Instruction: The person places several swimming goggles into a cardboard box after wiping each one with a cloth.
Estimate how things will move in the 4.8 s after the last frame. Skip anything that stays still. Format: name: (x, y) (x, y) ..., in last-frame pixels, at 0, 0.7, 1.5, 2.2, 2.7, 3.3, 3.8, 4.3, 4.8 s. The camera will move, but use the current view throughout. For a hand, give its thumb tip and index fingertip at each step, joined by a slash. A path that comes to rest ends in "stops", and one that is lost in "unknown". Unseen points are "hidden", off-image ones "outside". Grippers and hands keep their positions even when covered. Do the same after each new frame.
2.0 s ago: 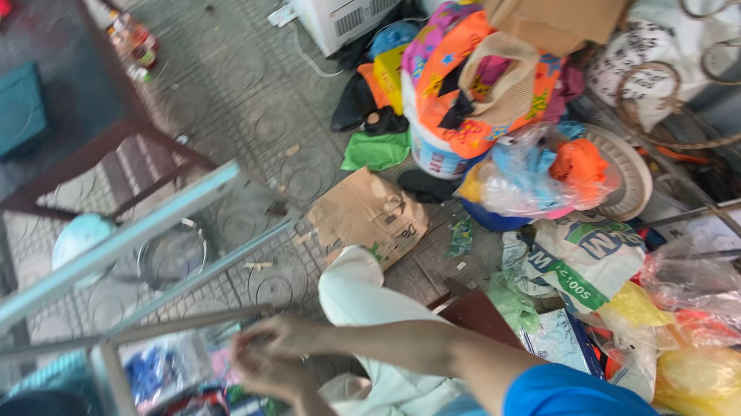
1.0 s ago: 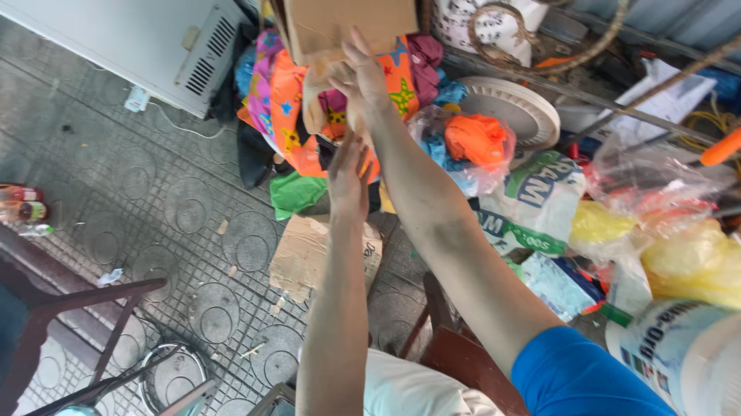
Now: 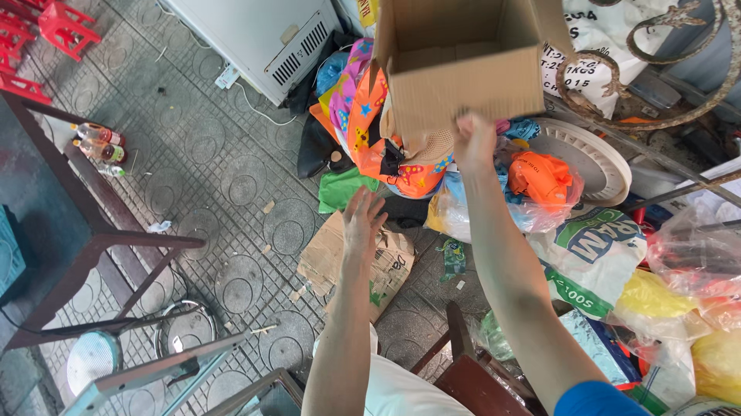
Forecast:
open cardboard box: (463, 64) (416, 306) outside outside outside outside outside outside outside
brown wooden chair: (475, 387) (475, 387) hidden hidden hidden outside outside outside outside
left hand: (366, 192)/(365, 185) (382, 356)/(372, 335) outside outside outside outside outside outside outside
right hand: (468, 115)/(469, 122) (500, 329)/(487, 310) outside/(271, 389) outside outside outside outside outside outside

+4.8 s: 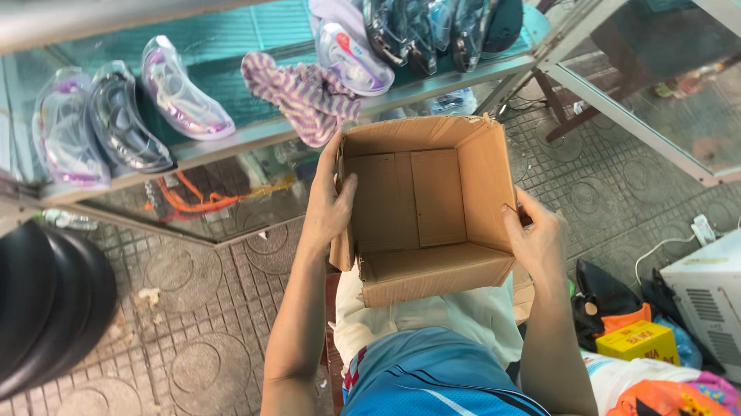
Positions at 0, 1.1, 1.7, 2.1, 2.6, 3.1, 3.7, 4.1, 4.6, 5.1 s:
open cardboard box: (423, 208) (423, 210) (392, 197) (385, 189) (384, 199) stops
purple and white striped cloth: (301, 97) (301, 97) (301, 97) (345, 58) (592, 17) (613, 77) (644, 22) outside outside outside
black goggles in clear case: (386, 32) (386, 32) (386, 32) (386, 32) (386, 32) (403, 55) (421, 53) (423, 151) (414, 166) (415, 170)
left hand: (353, 177)/(340, 130) (355, 186)/(344, 141) (306, 117)/(295, 101) (302, 90)/(298, 75) (426, 143)/(414, 131) (414, 32)/(379, 19) (438, 82)/(410, 64) (455, 177)/(415, 132) (429, 205)/(397, 160) (441, 213)/(396, 168)
right hand: (506, 209)/(513, 187) (507, 202)/(508, 178) (466, 175)/(472, 161) (461, 163)/(465, 154) (452, 167)/(462, 112) (542, 148)/(544, 114) (532, 123)/(540, 90) (473, 96)/(468, 75) (452, 98)/(429, 94) (468, 91)/(442, 84)

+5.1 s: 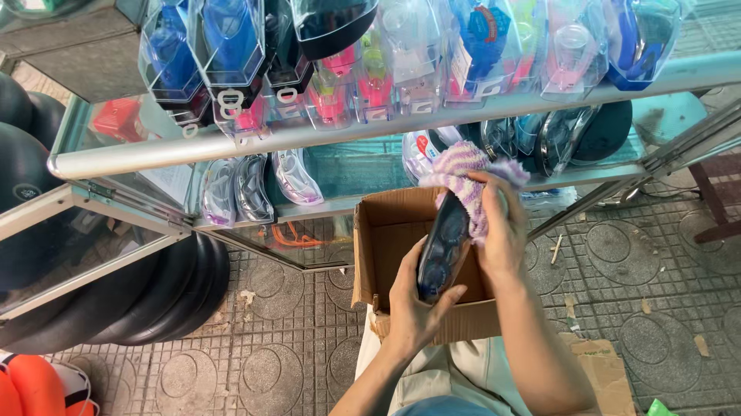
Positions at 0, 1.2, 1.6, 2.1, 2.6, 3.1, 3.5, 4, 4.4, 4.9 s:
purple and white striped cloth: (470, 179) (449, 209) (422, 262) (465, 197) (430, 256) (516, 239) (508, 234) (494, 217) (494, 217) (414, 232)
black goggles in clear case: (443, 246) (441, 271) (424, 208) (445, 233) (432, 193) (456, 234) (470, 236) (511, 228) stops
purple goggles in clear case with red label: (421, 154) (421, 154) (421, 154) (421, 154) (421, 154) (421, 154) (421, 154) (429, 156) (401, 152) (442, 189)
left hand: (460, 289)/(425, 243) (405, 254)/(412, 231) (383, 236)/(384, 211) (404, 244)/(415, 227) (382, 212)/(390, 202) (455, 239)/(413, 230) (470, 240)/(432, 232) (439, 141)/(399, 153) (391, 128)/(390, 143) (408, 197)/(420, 183)
right hand: (493, 189)/(472, 179) (440, 230)/(431, 214) (414, 291)/(410, 267) (488, 216)/(480, 189) (430, 286)/(423, 260) (541, 248)/(545, 224) (534, 238)/(538, 214) (515, 224)/(517, 199) (514, 222)/(516, 199) (408, 264)/(402, 244)

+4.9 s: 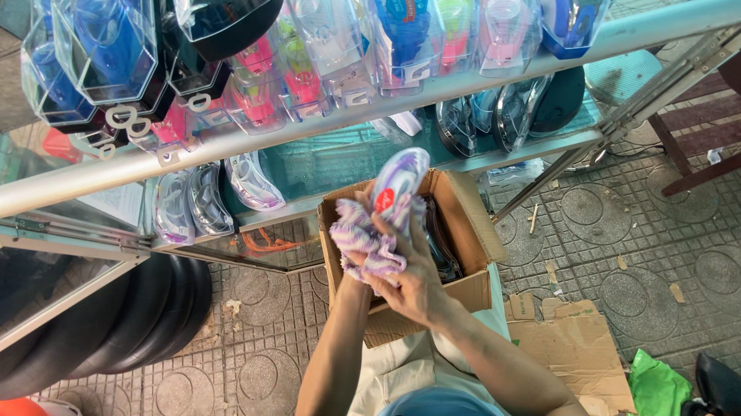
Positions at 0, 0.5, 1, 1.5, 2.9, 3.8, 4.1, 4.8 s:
purple and white striped cloth: (370, 240) (383, 256) (392, 220) (383, 213) (392, 251) (490, 222) (483, 225) (459, 233)
purple goggles in clear case with red label: (396, 191) (403, 205) (401, 181) (374, 174) (399, 193) (390, 235) (404, 242) (431, 255)
left hand: (366, 201)/(380, 185) (376, 220)/(383, 204) (366, 228)/(389, 214) (354, 226)/(358, 204) (336, 233)/(387, 211) (389, 221)/(373, 233) (392, 253)/(386, 258) (416, 217)/(395, 221)
right hand: (369, 273)/(359, 254) (396, 285)/(394, 266) (387, 262)/(389, 240) (396, 242)/(394, 211) (411, 243)/(415, 204) (516, 210)/(521, 192) (507, 213)/(509, 196) (475, 220)/(475, 203)

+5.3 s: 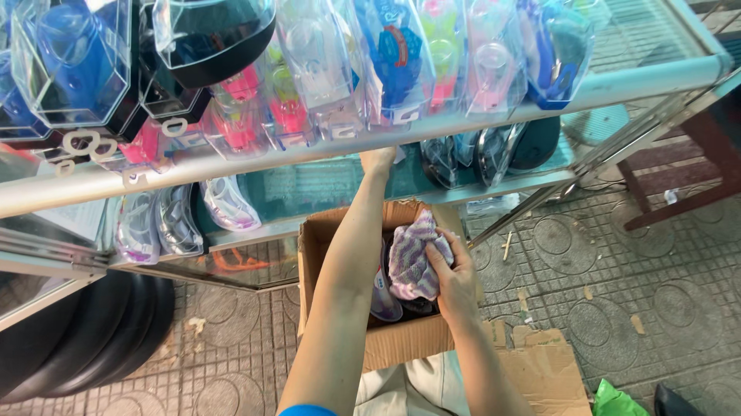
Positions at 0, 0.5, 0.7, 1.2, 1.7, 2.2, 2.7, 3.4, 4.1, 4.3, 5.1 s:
purple and white striped cloth: (417, 258) (433, 257) (405, 255) (394, 229) (397, 206) (393, 210) (378, 325) (410, 245) (422, 266) (421, 263) (460, 248)
purple goggles in clear case with red label: (394, 154) (363, 200) (376, 252) (384, 309) (398, 306) (405, 300) (386, 300) (375, 337) (334, 291) (349, 320) (349, 320)
black goggles in clear case: (438, 161) (438, 161) (438, 161) (438, 161) (438, 161) (438, 161) (438, 161) (438, 161) (438, 161) (438, 161) (421, 170)
left hand: (393, 128)/(364, 120) (347, 194)/(354, 187) (360, 259)/(356, 227) (340, 294)/(358, 243) (349, 287)/(357, 240) (337, 285)/(360, 251) (362, 284)/(350, 240) (344, 317)/(340, 276) (329, 295)/(313, 263) (359, 233)/(351, 229) (407, 161)/(410, 166)
right hand: (431, 246)/(430, 230) (452, 253)/(455, 231) (393, 295)/(395, 265) (382, 262)/(375, 239) (391, 228)/(379, 210) (427, 208)/(408, 191) (402, 264)/(375, 248) (419, 238)/(410, 223) (441, 249)/(430, 235) (440, 247)/(428, 234) (505, 244)/(489, 223)

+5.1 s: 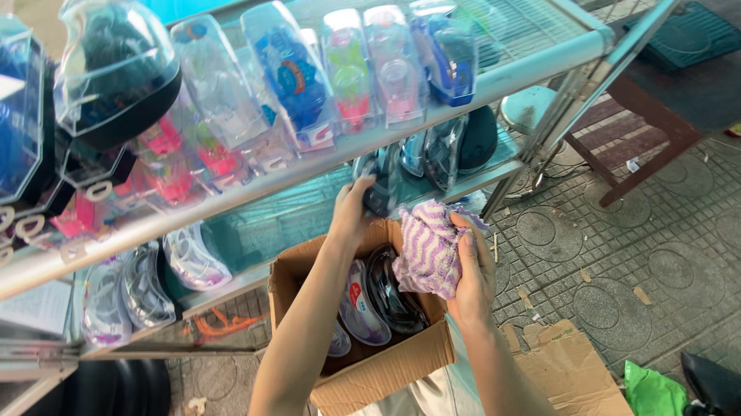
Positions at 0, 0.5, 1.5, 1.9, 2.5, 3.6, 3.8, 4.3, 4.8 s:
purple and white striped cloth: (431, 248) (385, 207) (373, 236) (365, 277) (362, 311) (408, 278) (405, 276) (427, 267) (432, 267)
black goggles in clear case: (376, 183) (365, 273) (341, 310) (316, 268) (312, 273) (312, 321) (318, 306) (357, 300) (387, 282)
left hand: (370, 178)/(376, 181) (346, 252)/(350, 219) (341, 293)/(335, 250) (313, 279)/(294, 238) (279, 306)/(314, 270) (316, 319)/(288, 298) (328, 321)/(317, 280) (354, 277)/(335, 254) (411, 275)/(356, 244)
right hand: (471, 237)/(454, 220) (372, 238)/(366, 220) (366, 275)/(349, 252) (351, 302)/(342, 270) (356, 319)/(349, 283) (432, 255)/(420, 234) (424, 257)/(414, 238) (461, 247)/(447, 227) (462, 247)/(449, 228)

